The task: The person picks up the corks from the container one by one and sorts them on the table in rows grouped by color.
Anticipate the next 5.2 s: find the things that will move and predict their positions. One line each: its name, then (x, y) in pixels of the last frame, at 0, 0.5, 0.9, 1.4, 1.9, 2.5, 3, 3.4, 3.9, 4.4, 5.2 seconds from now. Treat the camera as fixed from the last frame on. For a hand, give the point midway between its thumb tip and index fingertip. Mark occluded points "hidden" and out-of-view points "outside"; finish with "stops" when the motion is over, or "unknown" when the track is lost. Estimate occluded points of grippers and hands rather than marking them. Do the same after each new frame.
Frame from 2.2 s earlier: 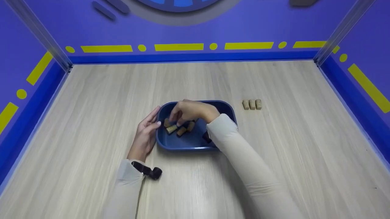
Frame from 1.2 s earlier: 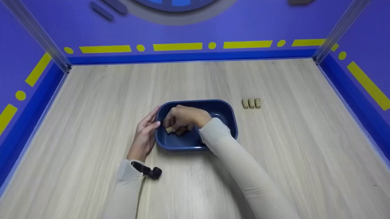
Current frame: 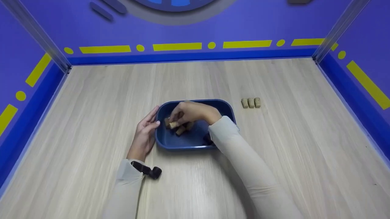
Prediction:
light tan cork: (174, 125) (183, 112) (197, 106) (215, 100) (231, 97) (247, 95) (258, 97) (264, 100) stops
right hand: (176, 126) (183, 114) (198, 107) (215, 103) (232, 99) (249, 97) (260, 99) (266, 101) (266, 104) (265, 105) (266, 101)

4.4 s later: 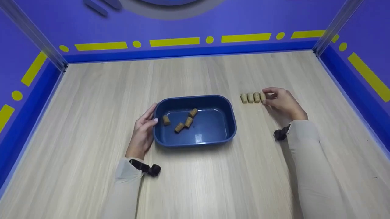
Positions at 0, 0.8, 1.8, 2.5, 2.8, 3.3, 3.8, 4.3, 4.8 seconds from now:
right hand: (265, 99) (265, 95) (243, 90) (215, 98) (206, 102) (197, 109) (193, 115) (196, 120) (200, 121)

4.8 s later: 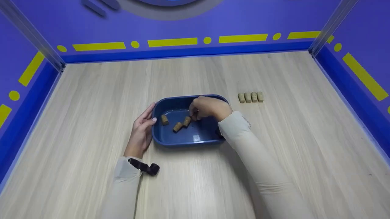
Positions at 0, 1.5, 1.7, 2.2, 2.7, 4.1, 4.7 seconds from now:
dark brown cork: (194, 116) (199, 105) (203, 103) (213, 98) (221, 96) (243, 104) (244, 107)
right hand: (198, 121) (200, 107) (204, 106) (215, 102) (223, 99) (246, 107) (245, 111)

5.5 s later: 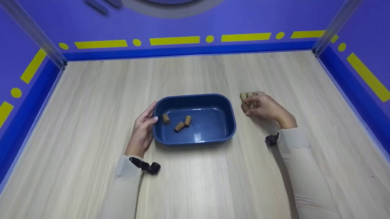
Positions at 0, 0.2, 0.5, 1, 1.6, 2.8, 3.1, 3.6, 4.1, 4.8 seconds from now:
right hand: (248, 111) (248, 111) (249, 111) (249, 111) (250, 107) (225, 95) (211, 101) (196, 113) (192, 120) (187, 125)

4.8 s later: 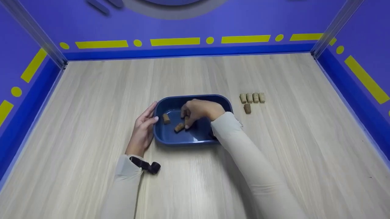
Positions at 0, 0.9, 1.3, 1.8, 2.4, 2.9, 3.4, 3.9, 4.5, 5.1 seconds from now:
dark brown cork: (187, 121) (190, 119) (192, 114) (201, 106) (218, 101) (232, 100) (243, 101) (250, 103) (253, 107) (254, 108)
right hand: (187, 125) (191, 122) (194, 117) (203, 110) (220, 104) (234, 103) (245, 103) (251, 106) (256, 109) (257, 110)

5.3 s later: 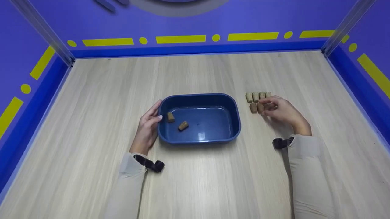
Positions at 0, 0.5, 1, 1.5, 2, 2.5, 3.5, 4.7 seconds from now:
right hand: (263, 110) (262, 109) (262, 108) (264, 103) (256, 97) (239, 96) (201, 110) (187, 126)

